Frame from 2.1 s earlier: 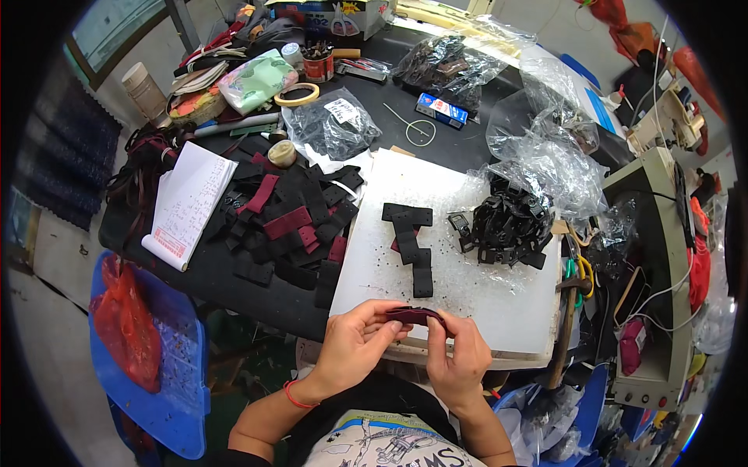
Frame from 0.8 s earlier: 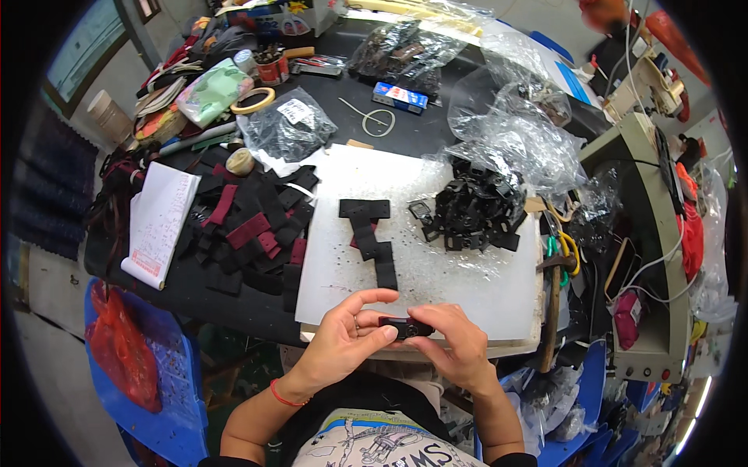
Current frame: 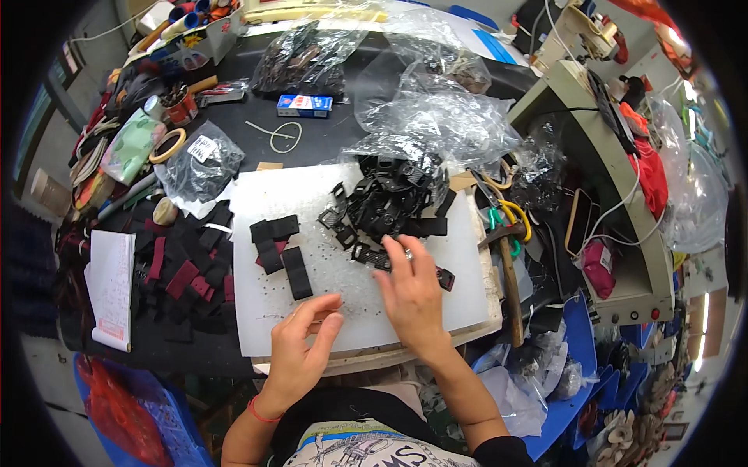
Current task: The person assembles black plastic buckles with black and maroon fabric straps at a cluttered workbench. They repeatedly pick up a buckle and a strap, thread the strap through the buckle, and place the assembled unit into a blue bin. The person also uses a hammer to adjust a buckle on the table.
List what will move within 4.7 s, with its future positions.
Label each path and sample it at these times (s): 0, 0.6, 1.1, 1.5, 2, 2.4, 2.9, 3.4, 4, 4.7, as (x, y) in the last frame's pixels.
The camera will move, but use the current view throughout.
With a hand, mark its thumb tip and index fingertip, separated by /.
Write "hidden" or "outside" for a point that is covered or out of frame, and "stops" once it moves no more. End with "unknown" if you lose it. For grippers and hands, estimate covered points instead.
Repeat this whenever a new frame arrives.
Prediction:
black plastic buckle: (367, 256) (352, 270) (315, 339) (313, 345) (319, 346) (315, 362) (320, 371) (332, 320) (324, 326) (337, 311)
black fabric strap: (267, 249) (267, 249) (267, 249) (267, 249) (267, 249) (267, 249) (267, 249) (263, 246) (308, 317) (325, 306)
left hand: (335, 316)/(336, 298) (327, 323)/(329, 306) (322, 320)/(322, 349) (319, 329)/(321, 345) (325, 351)/(338, 336) (308, 354)/(324, 365) (314, 360)/(324, 371) (268, 240)/(259, 212) (302, 314)/(313, 300) (332, 335)/(333, 311)
right hand: (383, 270)/(390, 242) (369, 289)/(364, 271) (343, 345)/(342, 327) (341, 352)/(339, 334) (330, 347)/(324, 335) (333, 370)/(331, 358) (341, 375)/(330, 360) (337, 337)/(338, 323) (335, 329)/(337, 316) (339, 321)/(340, 304)

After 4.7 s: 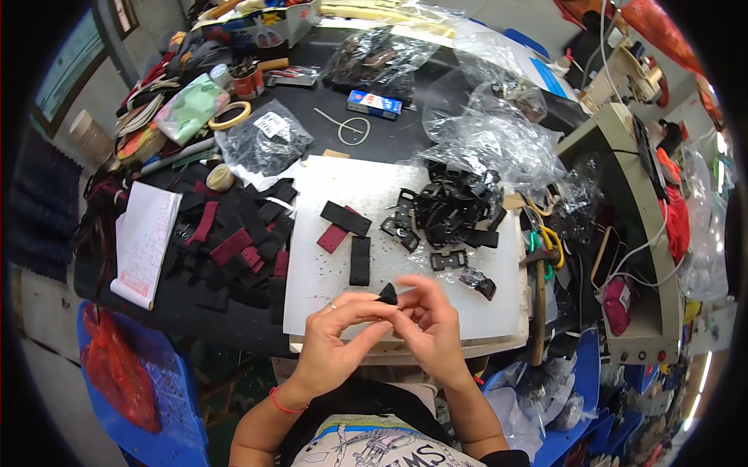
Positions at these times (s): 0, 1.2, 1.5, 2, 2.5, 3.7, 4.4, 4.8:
black plastic buckle: (392, 302) (384, 333) (389, 324) (387, 321) (380, 320) (374, 316) stops
black fabric strap: (387, 294) (383, 316) (383, 314) (386, 308) (375, 318) (359, 323) (363, 326) (360, 320)
left hand: (382, 325)/(388, 301) (368, 323)/(377, 300) (376, 335)/(377, 304) (375, 328)/(372, 297) (373, 331)/(377, 304) (371, 330)/(370, 320) (359, 349)/(363, 308) (344, 331)/(360, 309)
right hand: (388, 313)/(392, 297) (387, 338)/(395, 326) (391, 329)/(396, 314) (390, 327)/(397, 314) (388, 326)/(389, 311) (371, 319)/(375, 319) (379, 310)/(388, 312) (374, 316)/(383, 312)

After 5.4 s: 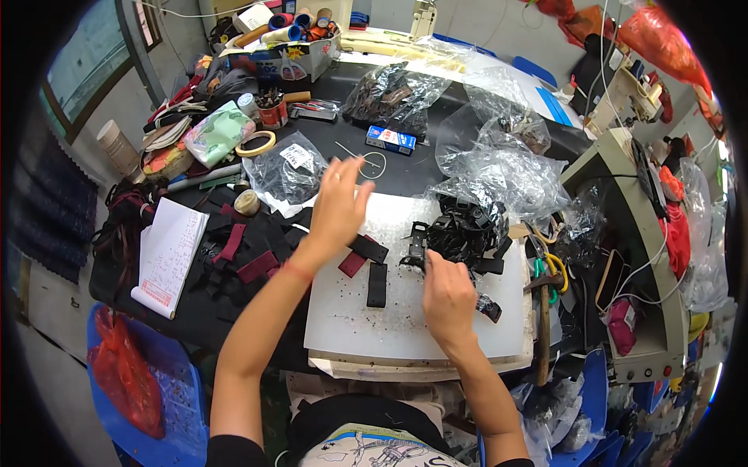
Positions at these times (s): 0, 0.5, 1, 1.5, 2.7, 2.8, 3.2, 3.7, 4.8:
black plastic buckle: (359, 227) (339, 164) stops
black fabric strap: (352, 229) (339, 164) stops
black plastic buckle: (414, 304) (377, 319) (378, 331) (389, 335) (421, 329) (422, 331) (390, 321) (394, 318) (397, 319)
black fabric strap: (376, 285) (376, 285) (376, 285) (376, 285) (381, 269) (382, 267) (385, 305) (391, 310) (394, 316)
left hand: (369, 184)/(359, 159) (375, 315)/(371, 337) (379, 324)/(365, 356) (386, 343)/(396, 332) (390, 284)/(381, 267) (377, 276)/(381, 253) (370, 303)/(378, 291) (378, 317)/(384, 304) (380, 322)/(391, 311)
right hand: (429, 270)/(431, 255) (397, 318)/(397, 305) (396, 349)/(402, 329) (395, 335)/(393, 322) (419, 346)/(423, 337) (423, 343)/(424, 334) (394, 327)/(396, 314) (396, 322)/(398, 310) (394, 326)/(399, 299)

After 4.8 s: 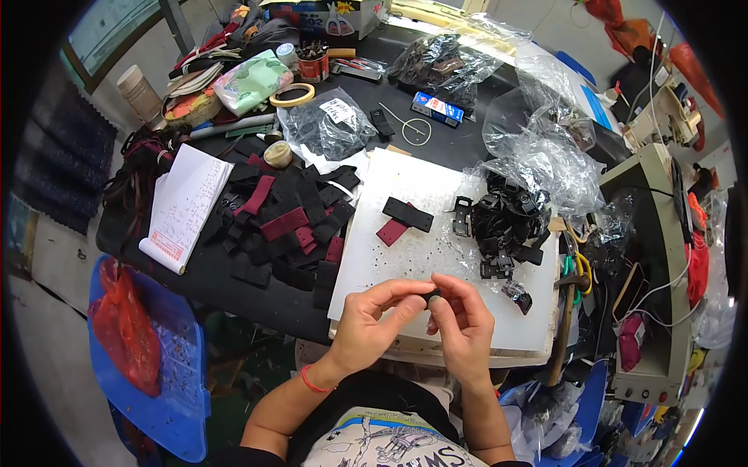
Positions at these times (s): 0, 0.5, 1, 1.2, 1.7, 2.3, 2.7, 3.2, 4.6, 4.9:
black plastic buckle: (431, 298) (448, 300) (414, 316) (418, 314) (420, 311) (425, 306) (426, 302) (426, 323) (426, 301) (410, 308)
black fabric strap: (429, 294) (426, 308) (410, 313) (413, 308) (414, 307) (414, 312) (417, 297) (417, 325) (410, 307) (403, 306)
left hand: (414, 299)/(427, 288) (408, 320)/(419, 294) (405, 304)/(421, 300) (415, 324)/(422, 294) (417, 329)/(415, 288) (413, 332)/(413, 301) (403, 315)/(406, 290) (409, 328)/(424, 319) (397, 328)/(401, 295) (391, 314)/(399, 291)
right hand: (426, 305)/(435, 276) (444, 310)/(464, 291) (420, 327)/(427, 315) (426, 322)/(432, 310) (431, 313)/(438, 301) (434, 306)/(435, 288) (450, 299)/(446, 283) (442, 317)/(440, 296) (424, 303)/(430, 296) (414, 313)/(426, 309)

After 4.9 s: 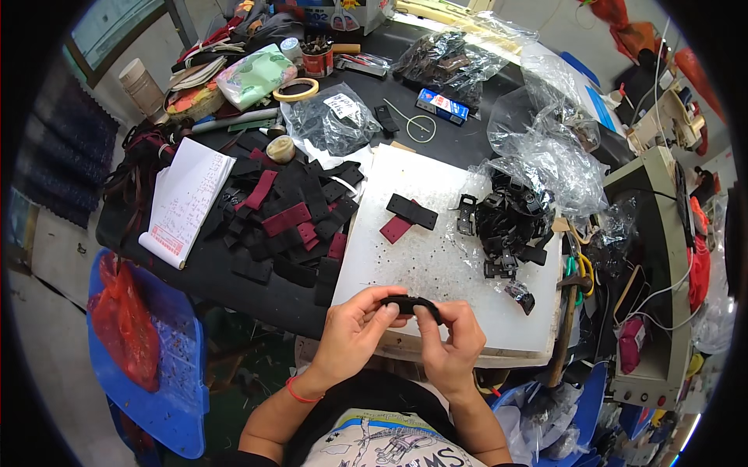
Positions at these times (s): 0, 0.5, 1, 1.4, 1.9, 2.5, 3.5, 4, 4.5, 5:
black plastic buckle: (415, 306) (439, 289) (420, 126) (409, 124) stops
black fabric strap: (408, 304) (437, 287) (420, 126) (409, 124) stops
black plastic buckle: hidden hidden hidden (496, 232) (429, 280) (410, 305) (397, 333) (443, 311) (429, 288) (432, 288)
black fabric strap: (413, 211) (413, 211) (413, 211) (413, 211) (413, 211) (413, 211) (413, 211) (424, 218) (424, 260) (429, 280)
left hand: (395, 312)/(404, 289) (413, 272)/(415, 271) (417, 142)/(415, 130) (440, 302)/(447, 286) (439, 283)/(432, 291) (421, 298)/(406, 330) (392, 316)/(397, 334) (429, 219)/(431, 203) (413, 255)/(420, 246) (417, 290)/(421, 274)
right hand: (419, 311)/(430, 307) (435, 291)/(447, 286) (487, 253)/(501, 223) (490, 245)/(500, 223) (446, 285)/(452, 269) (429, 319)/(440, 302) (410, 347)/(414, 324) (434, 321)/(443, 311) (426, 300)/(431, 288) (433, 293)/(435, 283)

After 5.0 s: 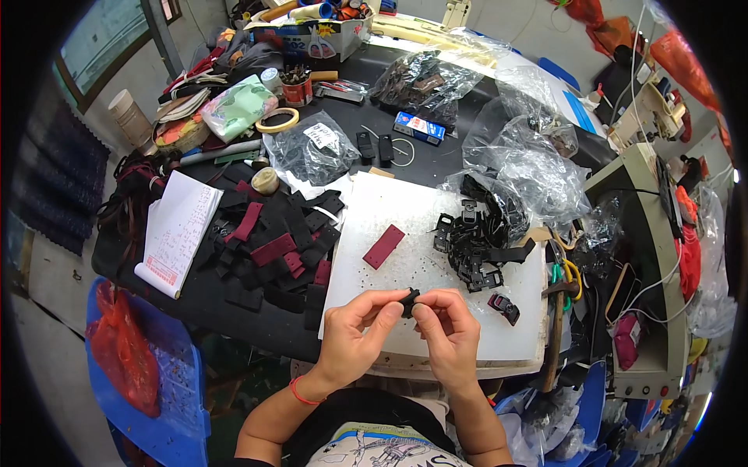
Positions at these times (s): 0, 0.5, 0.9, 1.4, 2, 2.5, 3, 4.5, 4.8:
black plastic buckle: (411, 307) (420, 300) (427, 307) (403, 323) (377, 301) (383, 308) (386, 317) (417, 324) (385, 330)
black fabric strap: (408, 300) (398, 300) (416, 310) (400, 318) (373, 296) (377, 306) (381, 315) (398, 330) (380, 331)
left hand: (396, 311)/(400, 294) (387, 312)/(389, 290) (395, 341)/(401, 317) (388, 321)/(402, 308) (362, 312)/(363, 279) (369, 312)/(373, 301) (370, 317)/(368, 298) (387, 342)/(388, 314) (385, 341)/(386, 316)
right hand: (412, 312)/(414, 302) (410, 316)/(426, 307) (424, 325)/(442, 298) (407, 332)/(415, 319) (398, 313)/(399, 306) (401, 327)/(399, 313) (396, 317)/(390, 315) (407, 322)/(414, 306) (398, 336)/(399, 320)

